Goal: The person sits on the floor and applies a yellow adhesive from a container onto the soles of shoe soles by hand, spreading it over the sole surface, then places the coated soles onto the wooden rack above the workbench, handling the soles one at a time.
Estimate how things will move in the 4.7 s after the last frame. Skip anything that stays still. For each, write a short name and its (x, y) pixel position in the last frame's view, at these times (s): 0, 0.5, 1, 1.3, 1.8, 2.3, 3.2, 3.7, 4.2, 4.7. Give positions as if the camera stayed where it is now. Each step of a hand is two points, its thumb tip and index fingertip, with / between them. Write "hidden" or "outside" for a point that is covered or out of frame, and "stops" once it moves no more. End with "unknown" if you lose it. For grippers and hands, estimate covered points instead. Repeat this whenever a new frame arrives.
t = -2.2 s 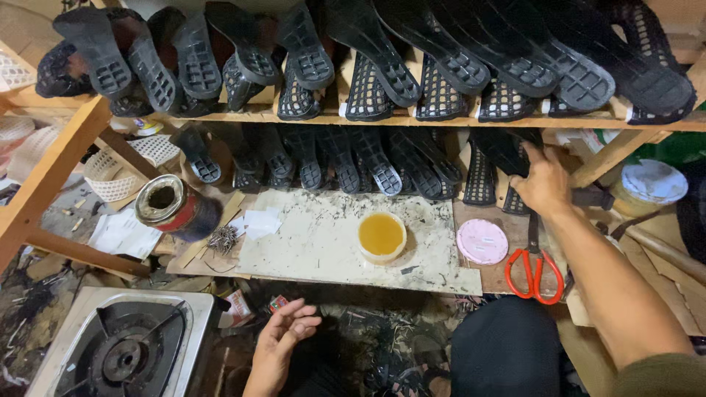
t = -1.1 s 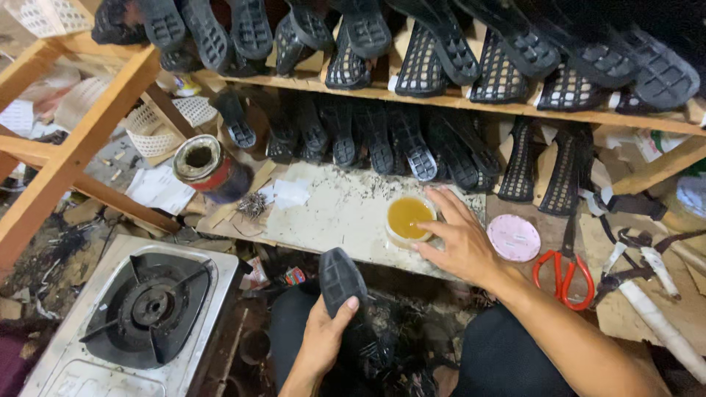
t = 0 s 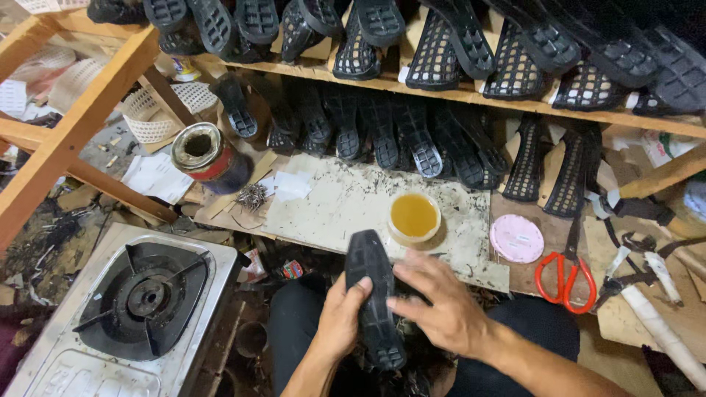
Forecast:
black rubber shoe sole: (374, 300) (364, 289) (366, 287) (370, 281) (360, 270) (358, 276) (369, 294) (384, 300) (372, 285) (374, 283)
left hand: (366, 282)/(376, 268) (371, 301)/(368, 270) (370, 316)/(371, 271) (371, 307)/(374, 265) (357, 275)/(360, 249) (361, 311)/(368, 282) (368, 294)/(366, 264) (386, 303)/(392, 260) (371, 293)/(372, 262) (375, 302)/(378, 255)
right hand: (415, 303)/(392, 297) (396, 270)/(399, 239) (417, 269)/(414, 264) (416, 310)/(393, 313) (411, 313)/(394, 306) (420, 276)/(420, 226) (415, 249)/(422, 247) (418, 257)/(398, 238) (415, 242)/(412, 209) (421, 271)/(414, 252)

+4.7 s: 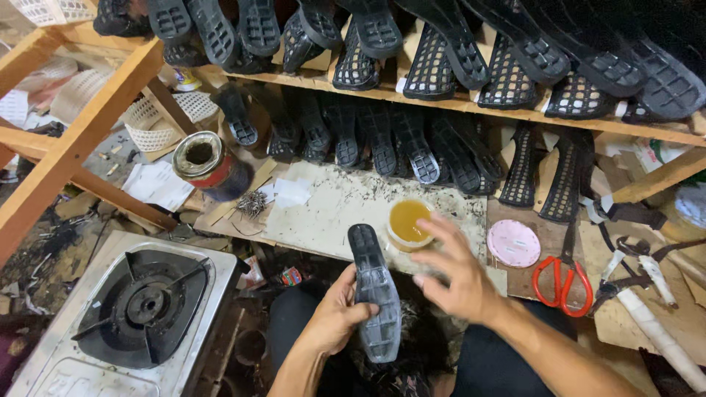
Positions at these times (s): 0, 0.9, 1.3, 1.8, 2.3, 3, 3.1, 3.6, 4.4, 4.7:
black rubber shoe sole: (375, 293) (366, 275) (361, 262) (382, 300) (395, 298) (516, 155) stops
black rubber shoe sole: hidden hidden hidden hidden hidden hidden hidden (577, 144) (413, 259) (353, 299)
left hand: (377, 312)/(379, 265) (376, 299)/(371, 255) (376, 291)/(364, 244) (372, 337)/(385, 281) (334, 308)/(346, 272) (313, 290)/(312, 266) (314, 288)/(313, 266) (326, 280)/(325, 255) (387, 297)/(394, 267) (354, 296)/(361, 288)
right hand: (423, 281)/(415, 262) (422, 311)/(390, 300) (420, 305)/(393, 294) (432, 307)/(404, 266) (460, 300)/(438, 238) (521, 183)/(547, 144) (519, 185)/(545, 143) (560, 140)/(598, 114) (428, 295)/(433, 237) (416, 250)/(423, 212)

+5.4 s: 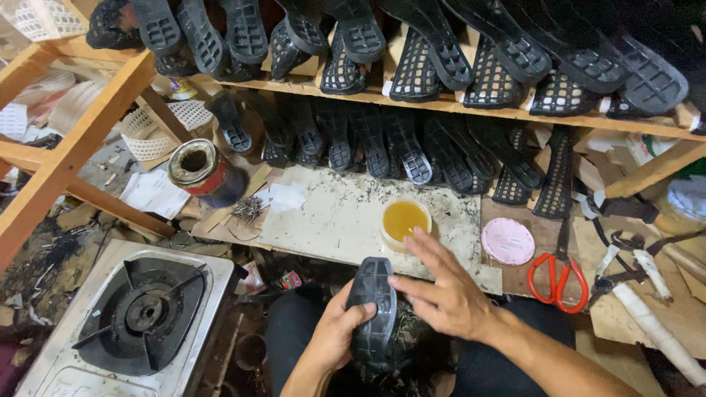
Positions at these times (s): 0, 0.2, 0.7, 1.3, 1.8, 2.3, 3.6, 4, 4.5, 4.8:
black rubber shoe sole: (375, 312) (380, 323) (357, 295) (360, 297) (374, 296) (362, 286) (389, 303) (364, 301) (378, 294) (381, 294)
left hand: (371, 310)/(379, 277) (378, 315)/(385, 283) (350, 280)/(353, 259) (359, 311)/(361, 282) (373, 312)/(377, 272) (362, 303)/(364, 262) (389, 324)/(390, 282) (365, 305)/(360, 279) (376, 296)/(379, 259) (378, 296)/(378, 262)
right hand: (415, 297)/(391, 281) (424, 290)/(398, 274) (405, 319)/(385, 310) (404, 260)/(407, 227) (403, 302)/(381, 282) (402, 309)/(388, 319) (398, 275)/(379, 240) (408, 252)/(409, 221) (406, 286)/(379, 270) (412, 280)/(384, 264)

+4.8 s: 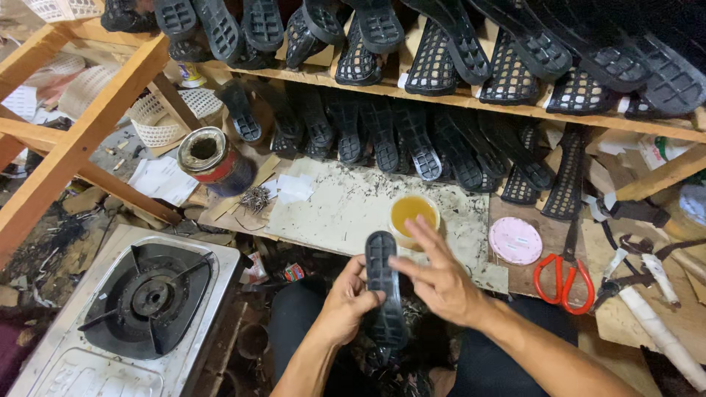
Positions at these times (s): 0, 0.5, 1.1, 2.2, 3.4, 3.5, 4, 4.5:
black rubber shoe sole: (385, 292) (382, 293) (377, 290) (359, 254) (417, 332) (417, 317) (549, 154) (562, 152)
left hand: (382, 295)/(382, 261) (382, 299)/(381, 265) (376, 305)/(382, 265) (378, 278)/(366, 241) (355, 377)/(384, 348) (350, 338)/(370, 303) (321, 292)/(322, 271) (319, 288)/(324, 270)
right hand: (417, 279)/(389, 263) (404, 267)/(401, 240) (415, 289)/(399, 274) (408, 302)/(387, 295) (464, 349)/(413, 286) (469, 330)/(431, 267) (552, 185)/(574, 140) (542, 198)/(559, 163)

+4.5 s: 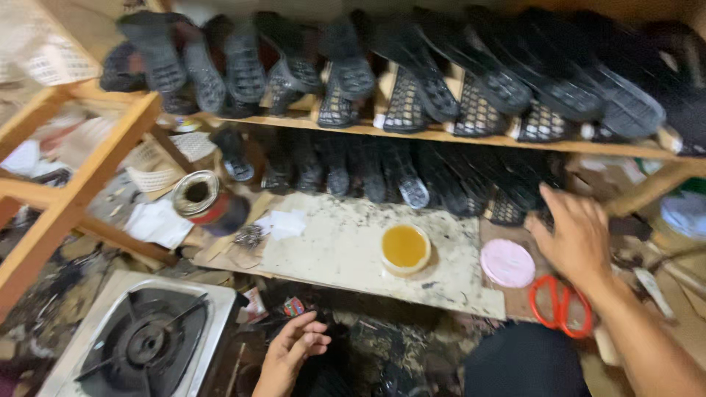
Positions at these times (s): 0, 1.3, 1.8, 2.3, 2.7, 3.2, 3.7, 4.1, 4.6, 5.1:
bunch of black rubber soles: (221, 64) (200, 43) (203, 40) (226, 31) (268, 48) (244, 199) (305, 227) (332, 236) (325, 240) (325, 240)
black rubber shoe sole: (346, 60) (346, 60) (346, 60) (346, 60) (346, 60) (346, 60) (346, 60) (346, 60) (352, 50) (396, 227)
left hand: (312, 331)/(317, 311) (221, 85)/(200, 20) (236, 89)/(216, 24) (260, 57)/outside (298, 85)/(302, 73) (214, 195)/(200, 175) (316, 272)/(321, 252) (330, 289)/(342, 269) (375, 106)/(368, 55) (392, 286)/(397, 262)

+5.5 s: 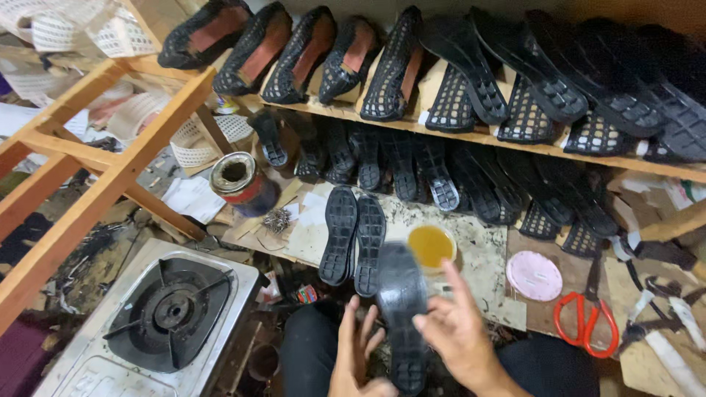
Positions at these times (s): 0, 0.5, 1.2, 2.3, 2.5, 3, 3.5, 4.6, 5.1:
black rubber shoe sole: (403, 314) (365, 340) (399, 342) (387, 323) (394, 319) (388, 301) (383, 298) (381, 297) (402, 333)
left hand: (390, 372)/(352, 310) (363, 330)/(369, 317) (402, 330)/(411, 303) (386, 325)/(388, 299) (395, 326)/(394, 289) (385, 298)/(382, 270) (386, 313)/(391, 279) (363, 312)/(388, 293) (362, 320)/(389, 289)
right hand: (419, 322)/(448, 263) (421, 281)/(428, 248) (434, 324)/(413, 294) (438, 282)/(436, 252) (445, 293)/(438, 281) (425, 339)/(416, 311) (426, 325)/(401, 317) (450, 278)/(449, 226) (438, 285)/(430, 230)

